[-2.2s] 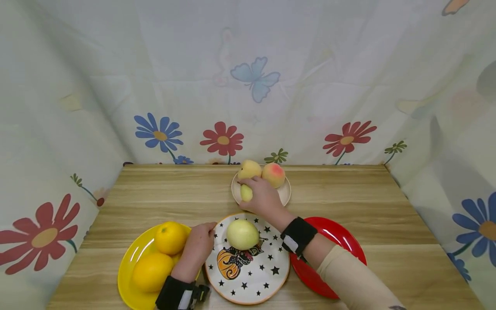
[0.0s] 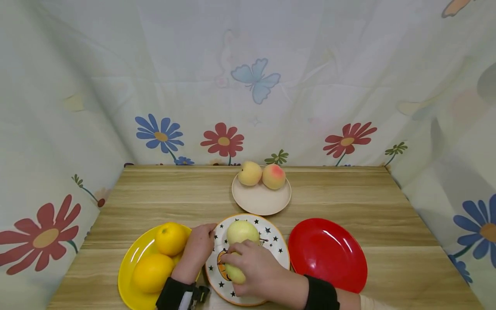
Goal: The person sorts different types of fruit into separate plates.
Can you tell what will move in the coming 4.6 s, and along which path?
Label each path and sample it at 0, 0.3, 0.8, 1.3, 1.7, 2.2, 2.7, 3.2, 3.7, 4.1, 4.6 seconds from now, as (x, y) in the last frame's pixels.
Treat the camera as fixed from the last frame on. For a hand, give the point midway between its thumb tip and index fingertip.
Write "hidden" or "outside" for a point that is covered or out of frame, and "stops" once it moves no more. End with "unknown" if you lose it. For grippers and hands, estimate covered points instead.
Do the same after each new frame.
left hand: (222, 226) (222, 226) (222, 226) (222, 226) (221, 226) (223, 227) (224, 226) (225, 226) (226, 227) (225, 224) (238, 209)
right hand: (232, 269) (230, 273) (228, 274) (229, 274) (230, 274) (236, 272) (276, 244) (324, 224) (356, 226) (364, 234) (364, 245)

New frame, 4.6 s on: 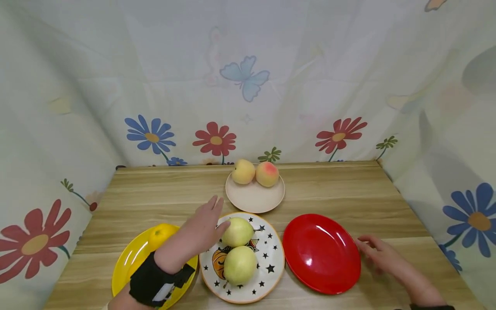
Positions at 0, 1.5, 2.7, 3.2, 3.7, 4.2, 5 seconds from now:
yellowish peach: (243, 171) (243, 171) (245, 172) (245, 171) (248, 165) (265, 166) (308, 188)
left hand: (231, 208) (254, 164) (259, 171) (259, 172) (262, 166) (278, 168) (320, 194)
right hand: (357, 239) (354, 259) stops

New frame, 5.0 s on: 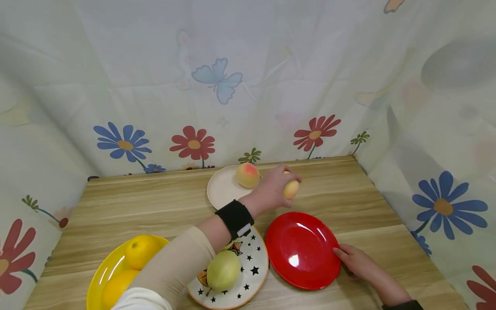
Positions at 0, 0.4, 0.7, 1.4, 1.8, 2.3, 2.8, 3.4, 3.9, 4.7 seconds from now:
yellowish peach: (288, 187) (299, 207) (306, 221) (312, 234) (311, 233) (308, 236) (307, 234) (307, 231) stops
left hand: (299, 192) (310, 215) (316, 228) (322, 242) (322, 243) (319, 244) (319, 244) (320, 239) (325, 222) (287, 177)

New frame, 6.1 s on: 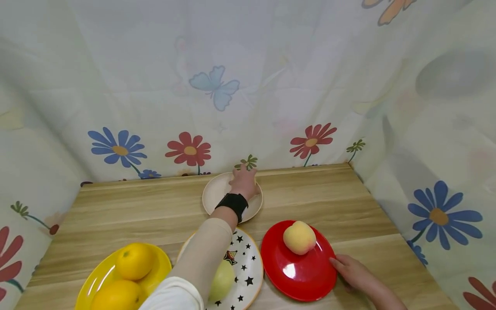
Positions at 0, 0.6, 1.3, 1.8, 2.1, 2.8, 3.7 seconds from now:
peach with red blush: (246, 181) (246, 181) (265, 181) (294, 204) (304, 223) (316, 259) hidden
left hand: (261, 178) (260, 183) (278, 184) (308, 210) (318, 231) (326, 268) unknown

